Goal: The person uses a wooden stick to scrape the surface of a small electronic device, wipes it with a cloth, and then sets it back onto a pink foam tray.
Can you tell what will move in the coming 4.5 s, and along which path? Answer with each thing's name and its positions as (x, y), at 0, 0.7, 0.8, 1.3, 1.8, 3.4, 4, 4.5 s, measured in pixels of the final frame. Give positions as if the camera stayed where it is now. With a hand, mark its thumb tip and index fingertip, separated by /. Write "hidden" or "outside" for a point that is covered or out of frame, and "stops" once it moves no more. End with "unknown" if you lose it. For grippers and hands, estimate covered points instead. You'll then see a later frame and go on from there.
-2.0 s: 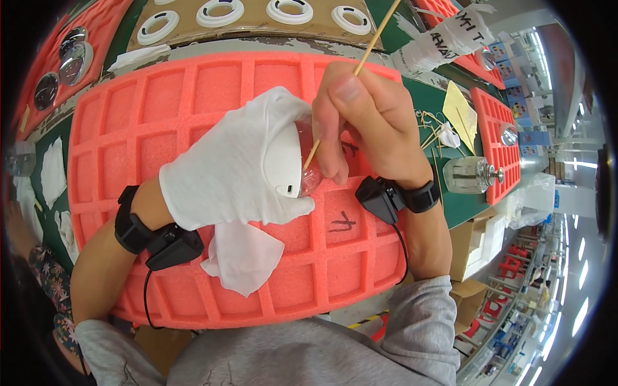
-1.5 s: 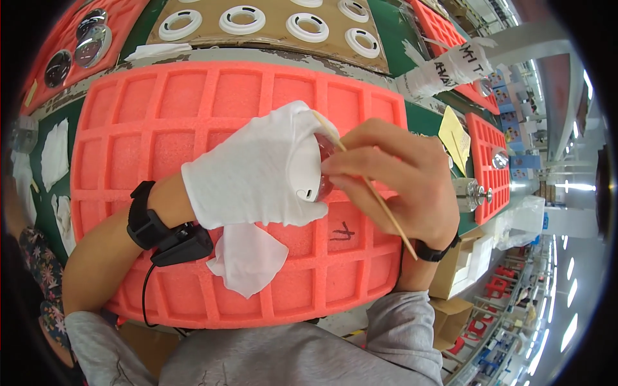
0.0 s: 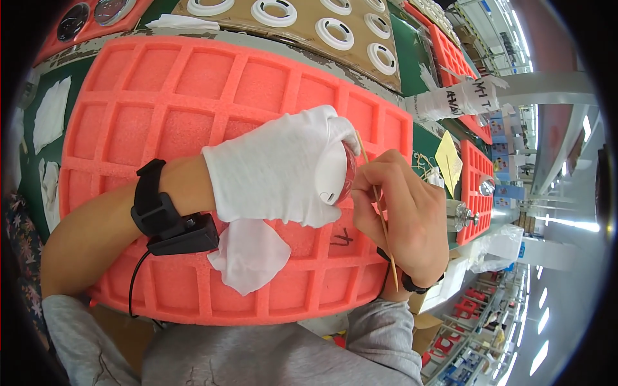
white device with clear dome: (338, 174) (332, 176) (331, 176) (337, 176) (357, 176) (415, 179) (385, 199) (328, 214)
thin wooden stick: (379, 207) (377, 211) (375, 208) (389, 212) (436, 131) hidden (324, 106) (324, 106)
left hand: (329, 204)/(353, 153) (324, 200)/(344, 167) (323, 200)/(326, 174) (327, 202)/(356, 158) (348, 209)/(383, 160) (394, 211)/(435, 169) (364, 237)/(423, 176) (309, 246)/(364, 185)
right hand: (363, 188)/(367, 180) (352, 190)/(352, 183) (352, 187)/(351, 180) (362, 191)/(370, 188) (458, 127)/(417, 130) (469, 115)/(451, 100) (454, 182)/(456, 173) (375, 302)/(383, 287)

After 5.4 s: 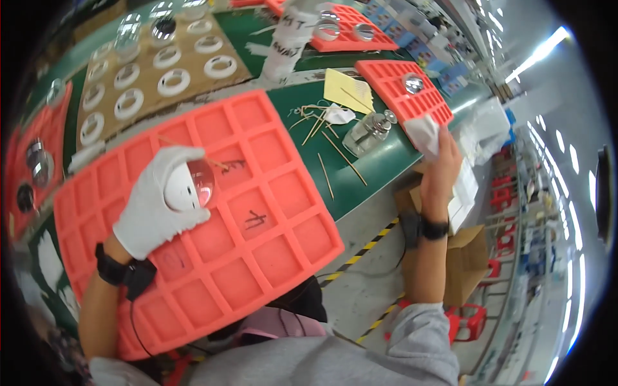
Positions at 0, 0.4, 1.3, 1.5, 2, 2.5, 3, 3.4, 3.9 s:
white device with clear dome: (189, 186) (201, 188) (130, 261) (120, 274) (128, 273) (141, 262) (149, 234) (166, 222) (162, 219)
white wiping cloth: (423, 135) (396, 119) (389, 138) (366, 144) (375, 146) (390, 145) (376, 135) (313, 145) (197, 178)
left hand: (202, 216)/(199, 157) (210, 219)/(207, 157) (137, 282)/(119, 245) (129, 294)/(113, 262) (138, 296)/(121, 253) (154, 291)/(138, 246) (162, 265)/(149, 209) (175, 249)/(165, 197) (171, 237)/(163, 189)
right hand: (443, 129)/(428, 119) (396, 116)/(401, 113) (374, 157)/(387, 134) (354, 170)/(366, 148) (371, 167)/(381, 152) (383, 166)/(392, 156) (355, 149)/(362, 142) (285, 144)/(282, 139) (169, 205)/(162, 194)

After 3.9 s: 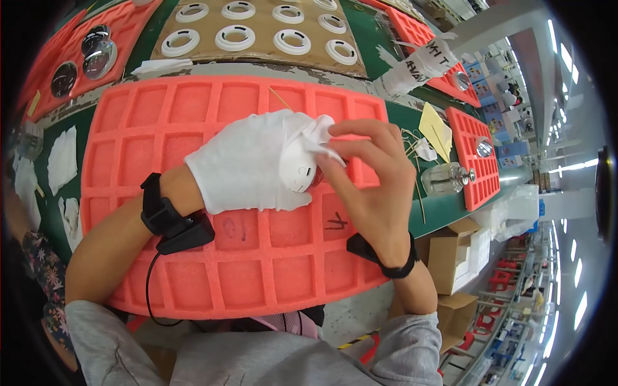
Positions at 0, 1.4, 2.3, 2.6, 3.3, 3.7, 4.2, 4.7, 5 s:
white device with clear dome: (301, 167) (311, 165) (302, 173) (314, 164) (325, 159) (343, 159) (394, 171) hidden hidden
white wiping cloth: (320, 138) (339, 149) (318, 149) (328, 164) (333, 145) (358, 154) (444, 173) (450, 183) (446, 181)
left hand: (302, 193)/(323, 134) (328, 196)/(331, 130) (286, 112)/(290, 90) (318, 175)/(334, 132) (329, 191)/(338, 99) (348, 209)/(368, 98) (392, 208)/(408, 119) (457, 261)/(474, 196) (455, 239)/(469, 191)
right hand: (336, 158)/(340, 141) (346, 215)/(342, 141) (332, 228)/(350, 155) (340, 225)/(366, 151) (356, 215)/(358, 139) (382, 218)/(410, 121) (424, 221)/(452, 173) (425, 223)/(445, 188) (421, 219)/(441, 185)

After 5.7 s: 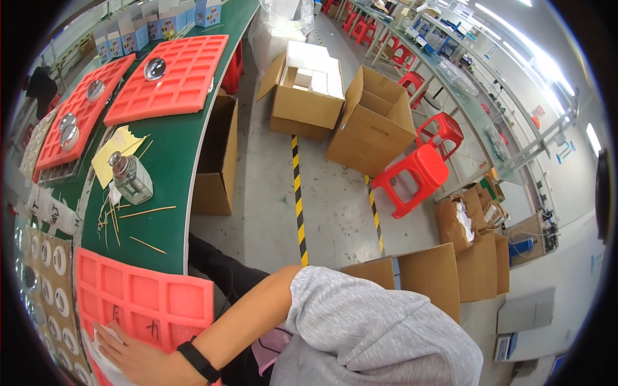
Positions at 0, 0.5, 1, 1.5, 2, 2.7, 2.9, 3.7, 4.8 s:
white device with clear dome: hidden hidden (105, 355) hidden hidden hidden hidden hidden outside
white wiping cloth: (100, 345) (108, 340) (111, 342) (111, 346) (95, 352) (110, 356) (113, 349) (128, 369) (91, 287)
right hand: (129, 366)/(108, 346) (137, 373)/(121, 357) (141, 376)/(124, 359) (152, 384)/(115, 357) (119, 361)/(97, 340) (142, 377)/(115, 356) (148, 372)/(121, 351) outside (90, 372)/(88, 369)

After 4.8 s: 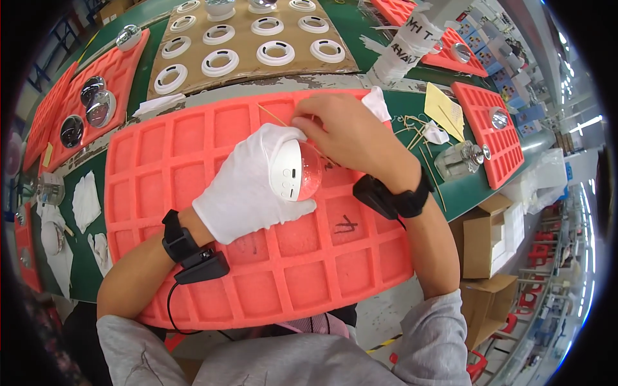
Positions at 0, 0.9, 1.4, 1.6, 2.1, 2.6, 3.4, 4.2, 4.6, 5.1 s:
white device with clear dome: (296, 171) (295, 178) (286, 184) (285, 186) (285, 187) (284, 188) (300, 172) (325, 158) (331, 150) (335, 151)
thin wooden stick: (301, 136) (335, 178) (314, 207) (303, 205) (305, 187) (305, 186) (322, 217) (336, 181) (340, 168) (355, 177)
left hand: (305, 203)/(302, 140) (294, 199)/(301, 161) (285, 214)/(282, 176) (282, 213)/(279, 179) (277, 206)/(276, 183) (278, 207)/(275, 188) (301, 198)/(307, 150) (330, 178)/(341, 131) (336, 175)/(347, 127) (339, 179)/(349, 128)
right hand: (313, 119)/(307, 110) (318, 185)/(308, 173) (305, 196)/(297, 190) (302, 193)/(294, 190) (303, 188)/(292, 186) (301, 188)/(291, 183) (326, 222)/(314, 221) (341, 185)/(341, 207) (346, 169)/(349, 198) (360, 180)/(358, 207)

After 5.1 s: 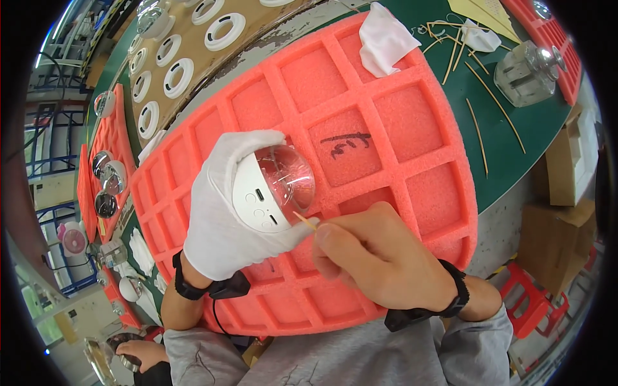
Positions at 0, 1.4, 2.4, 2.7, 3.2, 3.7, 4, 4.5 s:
white device with clear dome: (274, 188) (277, 182) (275, 193) (274, 193) (276, 191) (282, 187) (281, 192) (288, 197)
thin wooden stick: (312, 226) (299, 218) (299, 221) (301, 228) (294, 214) (304, 216) (301, 216) (314, 228)
left hand: (305, 218)/(281, 140) (306, 211)/(284, 134) (303, 218)/(281, 146) (301, 218)/(280, 145) (301, 216)/(282, 143) (304, 211)/(291, 139) (303, 213)/(286, 144) (305, 213)/(297, 147)
right hand: (312, 238)/(328, 269) (308, 232)/(316, 246) (307, 236)/(325, 264) (305, 237)/(325, 269) (307, 229)/(326, 260) (310, 228)/(328, 256) (305, 228)/(323, 257) (314, 229)/(332, 261)

